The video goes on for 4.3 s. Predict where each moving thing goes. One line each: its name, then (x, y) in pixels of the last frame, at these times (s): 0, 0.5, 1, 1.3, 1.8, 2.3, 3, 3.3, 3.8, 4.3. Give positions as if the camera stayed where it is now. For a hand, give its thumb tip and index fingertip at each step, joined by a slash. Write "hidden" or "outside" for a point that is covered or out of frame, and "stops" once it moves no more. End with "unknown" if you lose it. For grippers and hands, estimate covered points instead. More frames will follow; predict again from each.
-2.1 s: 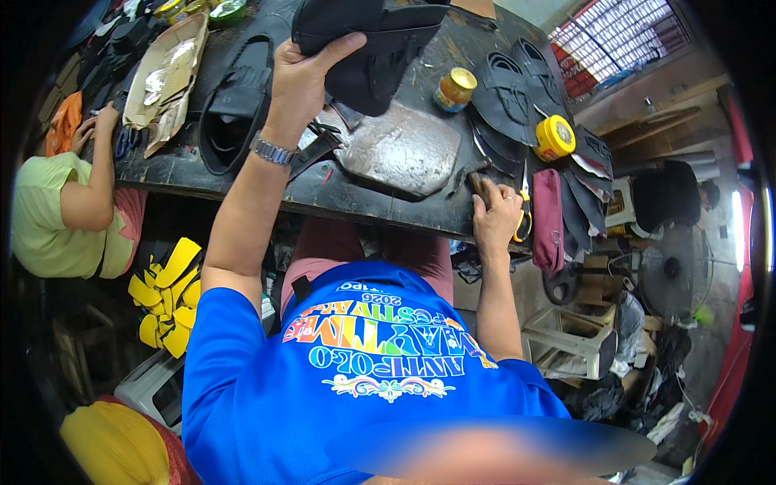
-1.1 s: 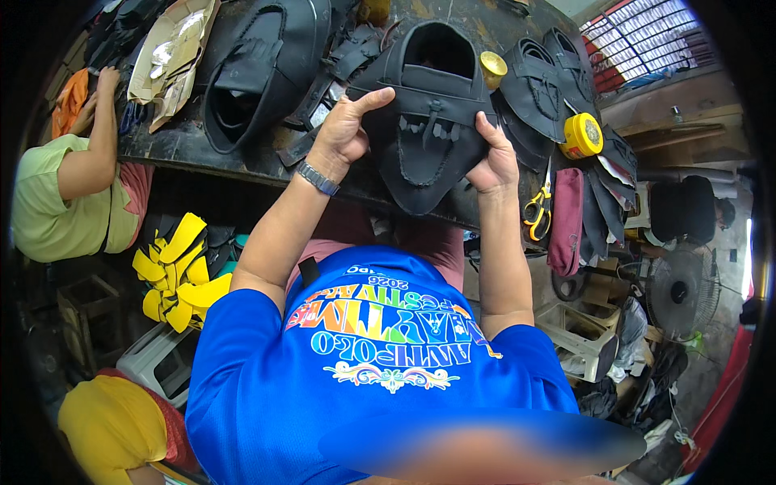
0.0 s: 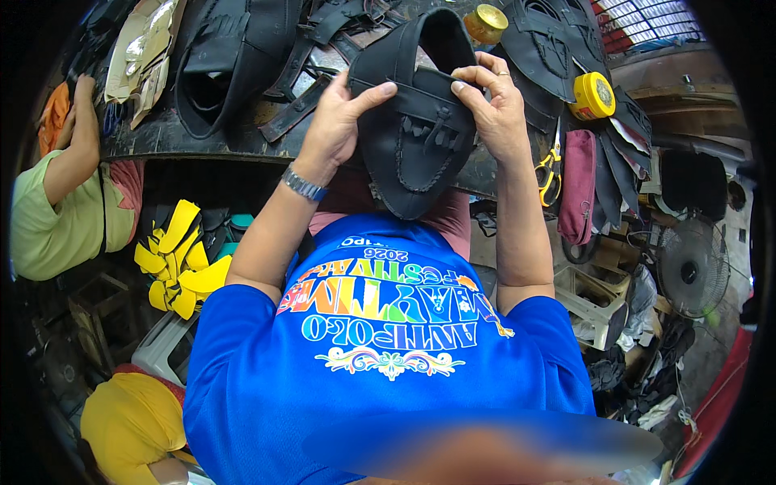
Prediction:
black tasseled loafer upper: (416, 114) (412, 139) (405, 148) (405, 150) (402, 158) (411, 154) (417, 135) (419, 128) (423, 132) (423, 147)
left hand: (391, 88)/(381, 61) (407, 106)/(401, 101) (391, 111)/(392, 112) (398, 146)/(389, 112) (384, 147)/(398, 98) (400, 168)/(361, 90) (366, 122)/(398, 122) (374, 115)/(388, 105) (370, 121)/(401, 120) (366, 126)/(402, 123)
right hand: (452, 85)/(452, 75) (423, 107)/(425, 95) (438, 127)/(440, 109) (438, 145)/(442, 115) (412, 141)/(411, 86) (424, 131)/(422, 116) (505, 111)/(483, 97) (478, 123)/(455, 104) (483, 126)/(457, 110) (477, 144)/(456, 122)

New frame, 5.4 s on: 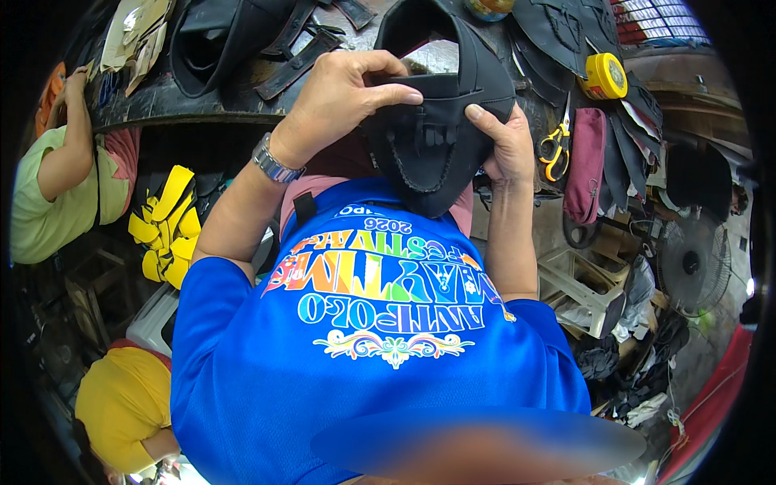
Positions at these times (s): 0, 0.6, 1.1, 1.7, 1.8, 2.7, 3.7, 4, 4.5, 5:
black tasseled loafer upper: (436, 107) (456, 86) (443, 97) (438, 93) (431, 93) (431, 92) (444, 65) (551, 4) (550, 16) (551, 20)
left hand: (416, 100)/(408, 82) (406, 74)/(407, 54) (395, 67)/(412, 66) (394, 72)/(406, 62) (393, 73)/(405, 64) (367, 54)/(396, 51) (419, 69)/(426, 49) (434, 103)/(439, 89) (434, 119)/(438, 110) (441, 123)/(448, 113)
right hand: (467, 110)/(467, 86) (507, 83)/(499, 61) (504, 89)/(486, 73) (491, 89)/(479, 72) (486, 85)/(498, 70) (497, 55)/(547, 26) (458, 79)/(470, 49) outside outside (530, 22)/(596, 9)

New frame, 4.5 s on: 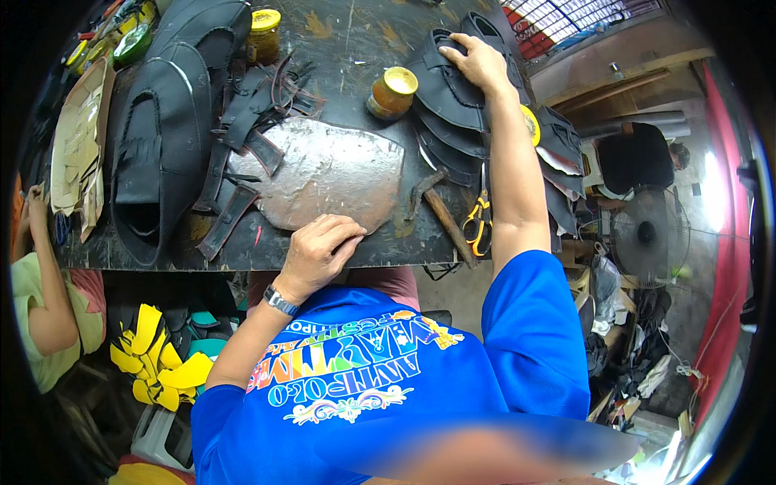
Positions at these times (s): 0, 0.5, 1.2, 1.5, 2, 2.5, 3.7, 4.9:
black tasseled loafer upper: (451, 80) (450, 90) (435, 103) (426, 100) (422, 97) (436, 86) (448, 100) (449, 112)
small stack of black shoe uppers: (497, 42) (497, 42) (497, 42) (497, 42) (497, 42) (497, 42) (497, 42) (502, 62)
left hand: (357, 239)/(358, 231) (363, 243)/(366, 234) (474, 66)/(469, 58) (450, 61)/(443, 57) (458, 61)/(454, 56) (432, 178)/(448, 158) (362, 243)/(370, 230) (359, 245)/(367, 233)
right hand: (439, 51)/(451, 35) (431, 99)/(494, 59) (439, 102)/(482, 80) (437, 104)/(479, 83) (434, 104)/(471, 81) (455, 96)/(489, 73) (446, 74)/(431, 47) (484, 27)/(503, 25)

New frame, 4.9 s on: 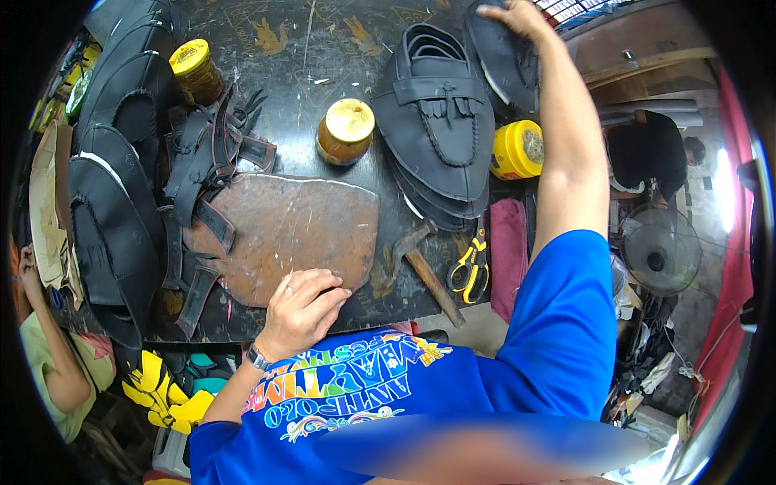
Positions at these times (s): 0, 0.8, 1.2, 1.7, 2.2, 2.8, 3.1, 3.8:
black tasseled loafer upper: (436, 112) (436, 112) (427, 147) (411, 101) hidden hidden hidden hidden
large stack of black shoe uppers: (439, 194) (439, 194) (433, 214) (418, 167) (458, 86) (497, 47) (497, 60) outside
small stack of black shoe uppers: (503, 55) (440, 94) (439, 112) (446, 90) (475, 47) (514, 25) (515, 32) outside
left hand: (336, 303)/(342, 293) (343, 295)/(347, 287) (343, 293)/(347, 286) (342, 292)/(345, 286) (339, 293)/(343, 287) (349, 294)/(351, 286) (355, 292)/(353, 282) (302, 465)/(305, 469)
right hand: (480, 13)/(503, 9) (410, 49)/(434, 14) (415, 158)/(449, 89) (404, 118)/(442, 61) (450, 64)/(480, 21) (497, 72)/(528, 45) (507, 66)/(535, 40) (309, 112)/(308, 66)

